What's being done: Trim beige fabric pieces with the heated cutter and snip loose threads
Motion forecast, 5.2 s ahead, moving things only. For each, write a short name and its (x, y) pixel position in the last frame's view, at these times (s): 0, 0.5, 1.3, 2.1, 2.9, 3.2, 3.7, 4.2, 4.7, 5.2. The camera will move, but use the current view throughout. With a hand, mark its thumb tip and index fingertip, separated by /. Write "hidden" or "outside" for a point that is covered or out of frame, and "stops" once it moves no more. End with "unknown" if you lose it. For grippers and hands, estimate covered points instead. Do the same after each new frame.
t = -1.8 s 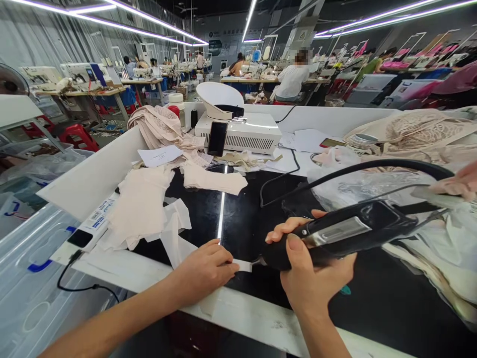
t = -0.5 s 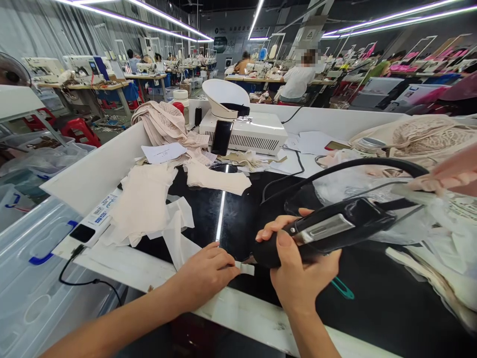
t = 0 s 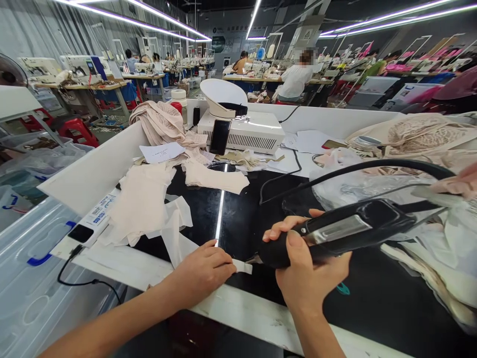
black heated cutter: (341, 233) (331, 241) (352, 263) (356, 280) (347, 276) (328, 248) (308, 234) (307, 242) (301, 244) (289, 228)
beige fabric piece: (182, 248) (181, 248) (189, 248) (190, 248) (191, 252) (190, 252) (192, 251) (193, 249) (194, 248) (195, 245)
left hand: (229, 269)/(235, 272) (228, 271)/(234, 272) (212, 268)/(225, 261) (207, 266)/(221, 261) (233, 311)/(233, 272) (233, 312)/(233, 272) (232, 313)/(234, 274) (226, 303)/(229, 269) (221, 310)/(225, 276) (220, 312)/(225, 275)
right hand: (284, 224)/(312, 214) (277, 232)/(301, 220) (285, 244)/(320, 233) (279, 253)/(318, 245) (280, 253)/(315, 241) (271, 234)/(301, 223) (257, 224)/(284, 214) (254, 230)/(280, 221) (252, 230)/(281, 219) (243, 219)/(268, 211)

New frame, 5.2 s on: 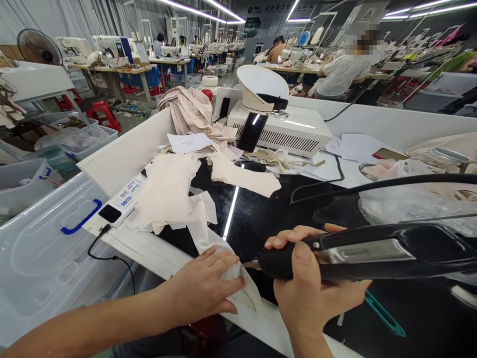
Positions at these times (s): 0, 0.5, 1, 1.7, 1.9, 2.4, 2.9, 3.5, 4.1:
black heated cutter: (358, 255) (351, 245) (414, 289) (399, 291) (396, 289) (393, 289) (394, 290) (379, 266) (367, 255)
beige fabric piece: (214, 243) (214, 244) (229, 252) (226, 251) (226, 250) (220, 245) (222, 242) stops
left hand: (237, 316)/(245, 280) (239, 313)/(247, 278) (217, 251)/(226, 241) (218, 261)/(222, 244) (218, 254)/(215, 247) (237, 281)/(242, 279) (232, 277)/(240, 274) (227, 274)/(240, 273) (229, 273)/(240, 274)
right hand: (290, 231)/(324, 227) (284, 226)/(320, 221) (333, 254)/(379, 245) (309, 261)/(345, 249) (307, 260)/(344, 247) (307, 262)/(342, 248) (307, 260)/(343, 249) (305, 242)/(341, 234) (297, 234)/(330, 227)

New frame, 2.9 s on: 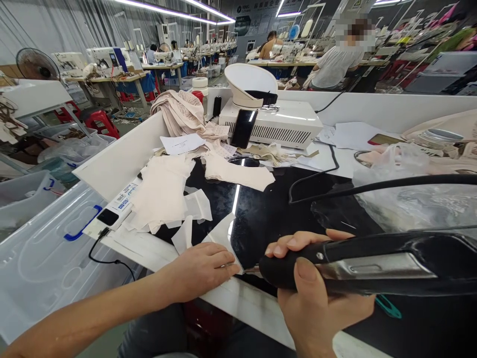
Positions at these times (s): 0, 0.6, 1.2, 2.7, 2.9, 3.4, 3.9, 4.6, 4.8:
black heated cutter: (369, 266) (354, 245) (343, 236) (346, 254) (345, 249) (328, 235) (334, 238) (317, 239) (311, 238)
beige fabric piece: (219, 239) (221, 239) (223, 239) (228, 257) (230, 258) (232, 264) (221, 280) (213, 271) (213, 270)
left hand: (230, 272)/(239, 269) (226, 270)/(239, 268) (227, 268)/(239, 268) (230, 278)/(237, 269) (232, 281)/(238, 271) (232, 285)/(239, 271) (231, 250)/(235, 251) (216, 247)/(221, 244) (213, 250)/(220, 245)
right hand: (291, 246)/(325, 233) (287, 228)/(321, 219) (280, 221)/(312, 213) (285, 236)/(317, 224) (284, 232)/(316, 220) (275, 223)/(305, 212) (273, 227)/(299, 215) (264, 229)/(292, 223) (262, 228)/(288, 222)

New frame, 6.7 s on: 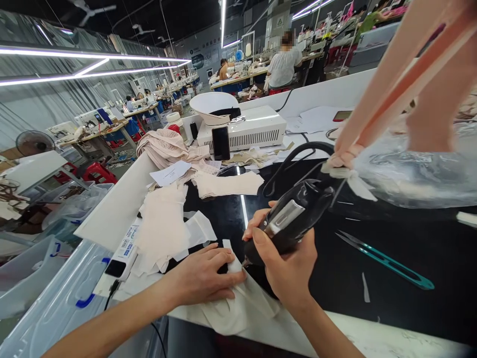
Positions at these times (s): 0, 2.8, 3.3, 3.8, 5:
black heated cutter: (287, 221) (357, 176) stops
beige fabric piece: (238, 298) (224, 195) (227, 186) (229, 188) (224, 187)
beige fabric piece: (198, 229) (198, 229) (198, 229) (198, 229) (194, 240)
left hand: (236, 296)/(242, 276) (194, 188)/(202, 187) (206, 177)/(203, 175) (211, 180)/(214, 176) (206, 224)/(204, 222)

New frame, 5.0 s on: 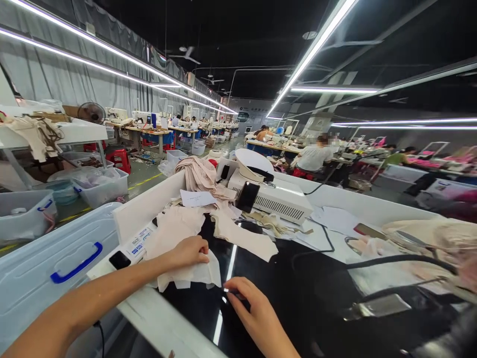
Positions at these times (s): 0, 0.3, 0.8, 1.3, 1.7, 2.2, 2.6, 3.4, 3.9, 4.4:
black heated cutter: (384, 308) (384, 308) (384, 308) (384, 308) (384, 308) (384, 308) (384, 308) (384, 308) (348, 280) (324, 272)
beige fabric piece: (200, 272) (209, 274) (212, 292) (212, 293) (218, 315) (241, 269) (216, 299) (206, 308) (209, 309) (208, 312)
left hand: (206, 261)/(205, 257) (215, 261)/(212, 261) (235, 265)/(224, 264) (231, 267)/(226, 262) (237, 291)/(237, 277) (211, 249)/(213, 254) (196, 291)/(189, 294) (238, 330)/(242, 335) (254, 342)/(257, 354) (257, 346)/(254, 357)
right hand: (227, 292)/(222, 291) (226, 284)/(225, 274) (227, 291)/(226, 306) (219, 312)/(218, 318) (237, 307)/(218, 298) unknown

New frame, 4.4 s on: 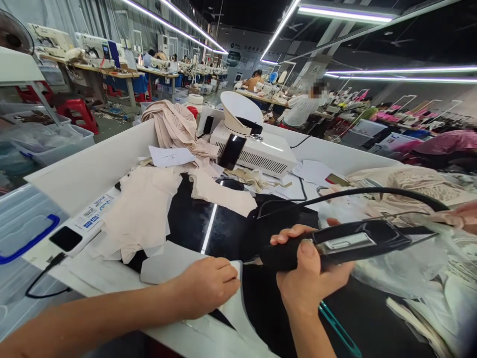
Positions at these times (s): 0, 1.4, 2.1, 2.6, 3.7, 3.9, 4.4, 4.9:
black heated cutter: (339, 247) (341, 249) (355, 248) (341, 248) (331, 247) (327, 244) (409, 295) (453, 345)
beige fabric piece: (186, 265) (180, 266) (179, 265) (179, 265) (178, 264) (178, 264) (179, 255) (185, 256)
left hand: (231, 283)/(227, 291) (235, 285)/(237, 282) (235, 284)/(238, 282) (235, 282)/(239, 282) (232, 281)/(237, 279) (232, 279)/(239, 279) (220, 259)/(226, 254) (240, 318)/(241, 302)
right hand: (297, 230)/(331, 220) (282, 231)/(311, 220) (291, 230)/(325, 219) (282, 230)/(312, 221) (275, 229)/(296, 224) (276, 227)/(293, 228) (310, 256)/(343, 244) (328, 284)/(356, 272)

